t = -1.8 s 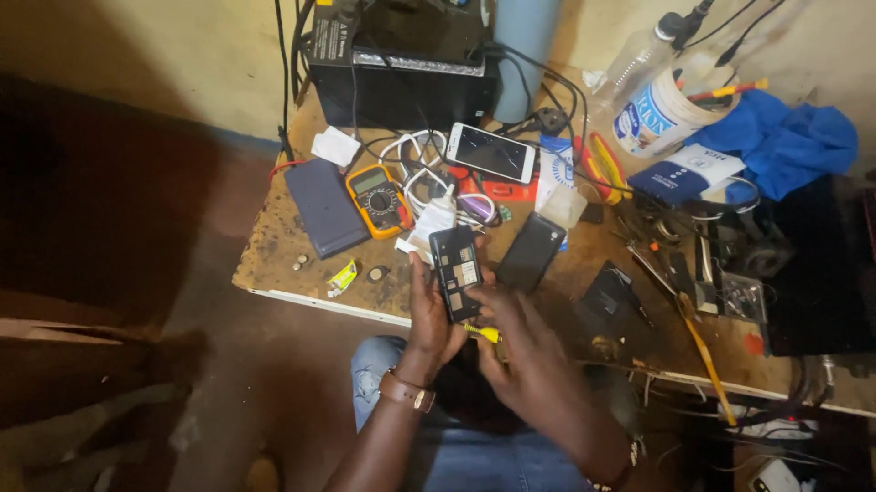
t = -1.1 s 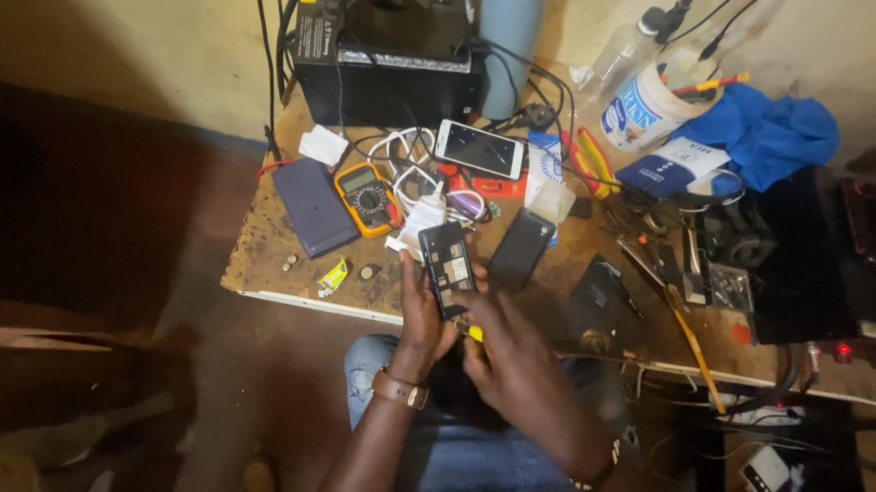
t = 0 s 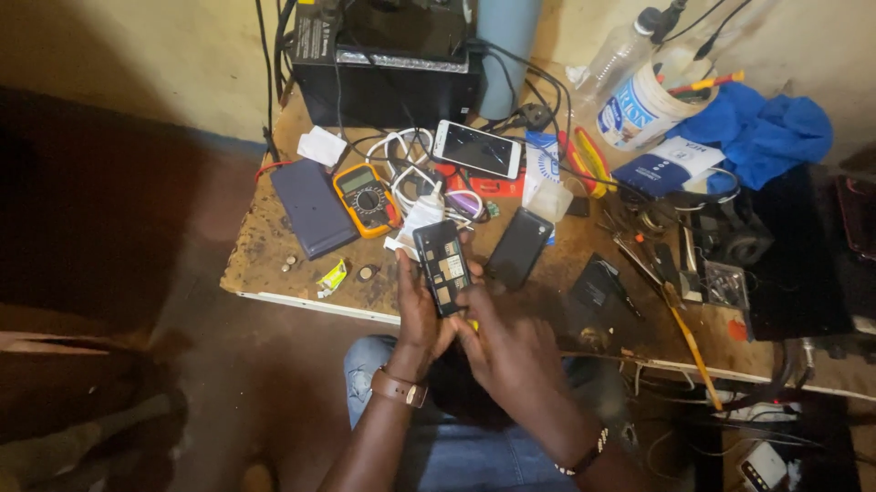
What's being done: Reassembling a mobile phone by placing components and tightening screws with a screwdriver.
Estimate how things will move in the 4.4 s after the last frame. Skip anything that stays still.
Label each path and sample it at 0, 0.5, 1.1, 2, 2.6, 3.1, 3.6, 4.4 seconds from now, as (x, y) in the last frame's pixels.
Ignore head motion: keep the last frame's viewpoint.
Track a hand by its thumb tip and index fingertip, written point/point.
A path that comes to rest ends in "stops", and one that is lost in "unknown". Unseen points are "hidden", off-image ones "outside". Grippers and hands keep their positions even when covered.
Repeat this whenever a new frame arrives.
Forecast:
small yellow and black screwdriver: (474, 325) (473, 326) (474, 322) (470, 323) (471, 319) (470, 317) (461, 317) (605, 296)
left hand: (398, 252)/(468, 236) (401, 251)/(468, 238) (402, 251)/(470, 235) (400, 252)/(468, 237) (398, 251)/(464, 236) (397, 252)/(456, 235) (398, 252)/(465, 240) (420, 252)/(471, 242)
right hand: (455, 323)/(462, 309) (457, 334)/(450, 286) (459, 323)/(460, 296) (464, 327)/(457, 300) (448, 333)/(445, 280) (452, 311)/(459, 289) (465, 331)/(455, 309) (612, 303)/(589, 286)

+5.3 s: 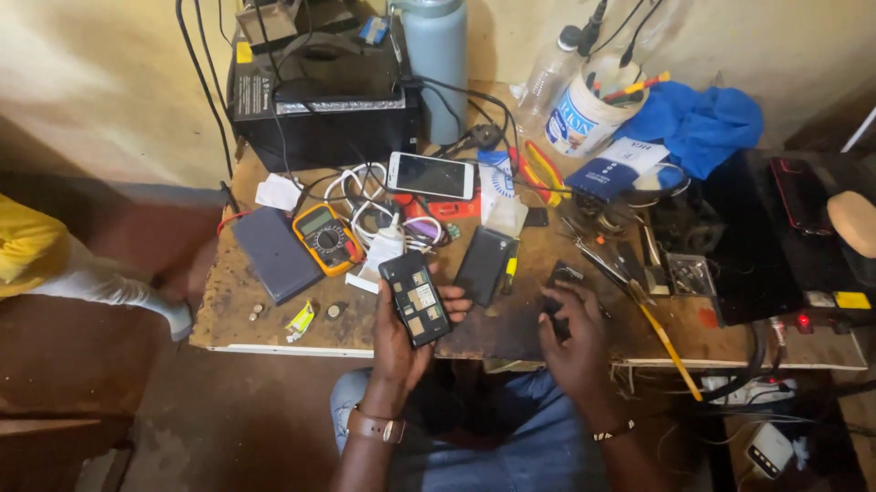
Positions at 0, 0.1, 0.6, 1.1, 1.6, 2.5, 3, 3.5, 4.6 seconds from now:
black phone with exposed back: (415, 299) (415, 298) (419, 300) (418, 299) (498, 311) (539, 296) (547, 295) (545, 297) (402, 311)
flat black phone battery: (564, 280) (564, 280) (564, 280) (563, 289) (568, 302) (584, 294) (556, 304) (544, 300) (405, 313)
left hand: (380, 282)/(438, 265) (381, 282)/(440, 263) (381, 284)/(439, 267) (384, 284)/(441, 266) (476, 289)/(519, 286) (518, 286)/(549, 271) (523, 279)/(547, 268) (558, 295)/(551, 274) (412, 306)/(395, 293)
right hand: (546, 315)/(543, 288) (544, 316)/(537, 292) (527, 321)/(518, 306) (549, 299)/(567, 260) (588, 292)/(607, 262) (602, 304)/(621, 260) (574, 313)/(569, 278) (550, 330)/(554, 301) (487, 295)/(506, 306)

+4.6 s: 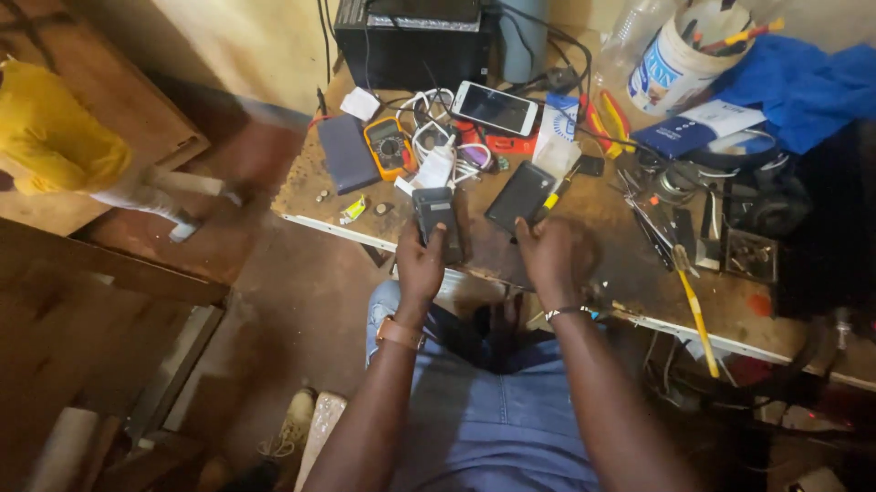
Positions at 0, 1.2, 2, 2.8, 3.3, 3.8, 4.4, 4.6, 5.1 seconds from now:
black phone with exposed back: (437, 224) (491, 221) stops
flat black phone battery: (438, 227) (489, 224) stops
black phone back cover: (520, 198) (559, 251) (533, 245) (534, 240) (536, 247) (555, 251) stops
left hand: (443, 218)/(433, 206) (526, 209)/(549, 196) (506, 214)/(534, 189) (507, 209)/(543, 194) (502, 209)/(536, 189) (541, 230)/(551, 205) (560, 251)/(558, 214) (558, 249)/(556, 211) (552, 243)/(555, 210)
right hand: (515, 225)/(533, 242) (580, 275)/(581, 282) (533, 276)/(528, 270) (522, 276)/(528, 272) (584, 254)/(587, 254) (585, 240)/(598, 219) (570, 229)/(593, 205) (572, 227)/(596, 199) (563, 230)/(573, 225)

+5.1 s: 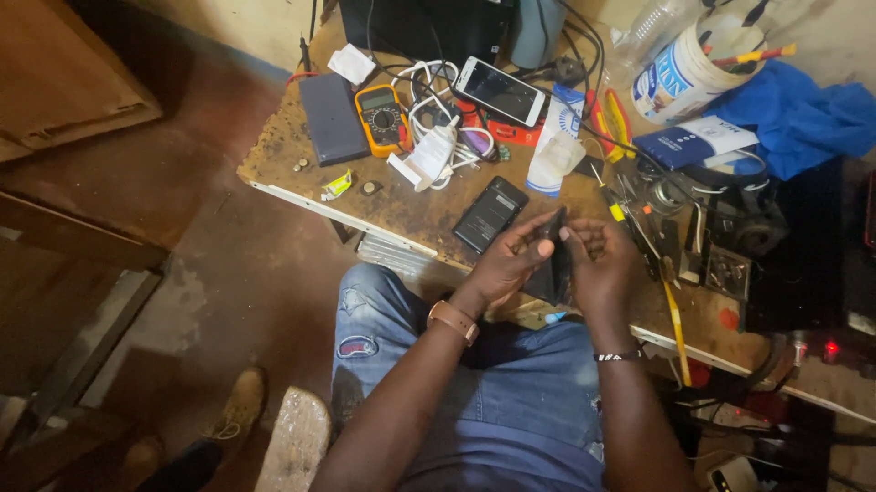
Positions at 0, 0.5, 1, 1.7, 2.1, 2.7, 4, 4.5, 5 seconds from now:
left hand: (555, 246)/(559, 211) (553, 242)/(560, 209) (541, 227)/(554, 210) (544, 231)/(555, 215) (544, 216)/(566, 219) (548, 214)/(569, 224) (552, 234)/(558, 217) stops
right hand: (563, 233)/(574, 228) (567, 231)/(571, 227) (558, 241)/(568, 229) (564, 238)/(571, 230) (565, 241)/(571, 230) (557, 250)/(562, 238) (568, 233)/(570, 230) stops

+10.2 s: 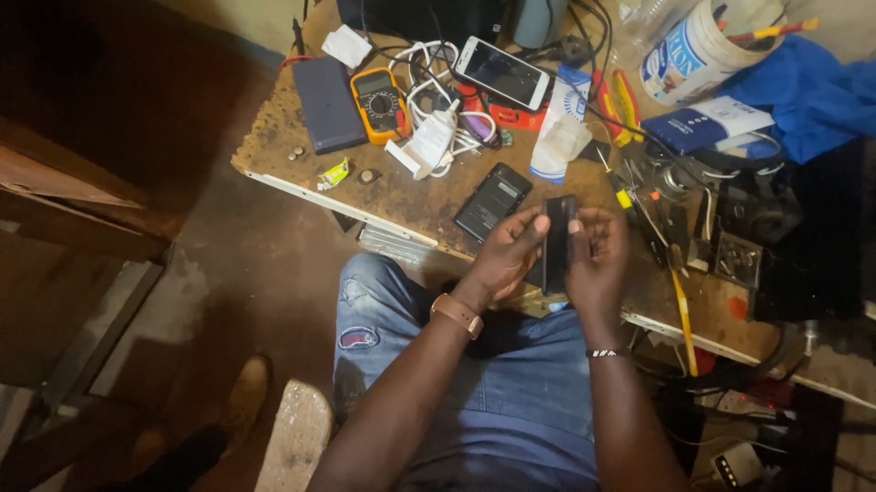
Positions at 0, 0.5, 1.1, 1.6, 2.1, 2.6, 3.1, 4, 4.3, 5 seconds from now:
left hand: (552, 216)/(566, 201) (558, 216)/(568, 201) (557, 216)/(569, 203) (560, 221)/(571, 205) (555, 225)/(563, 208) (553, 226)/(561, 210) (554, 227)/(563, 210) (547, 216)/(563, 208) (535, 202)/(549, 182) (543, 213)/(544, 196)
right hand: (579, 222)/(584, 211) (580, 224)/(586, 212) (579, 225)/(582, 212) (588, 233)/(584, 214) (580, 226)/(583, 222) (593, 226)/(582, 221) (593, 225)/(580, 220) (586, 222)/(581, 224) (574, 245)/(584, 226) (572, 254)/(597, 227)

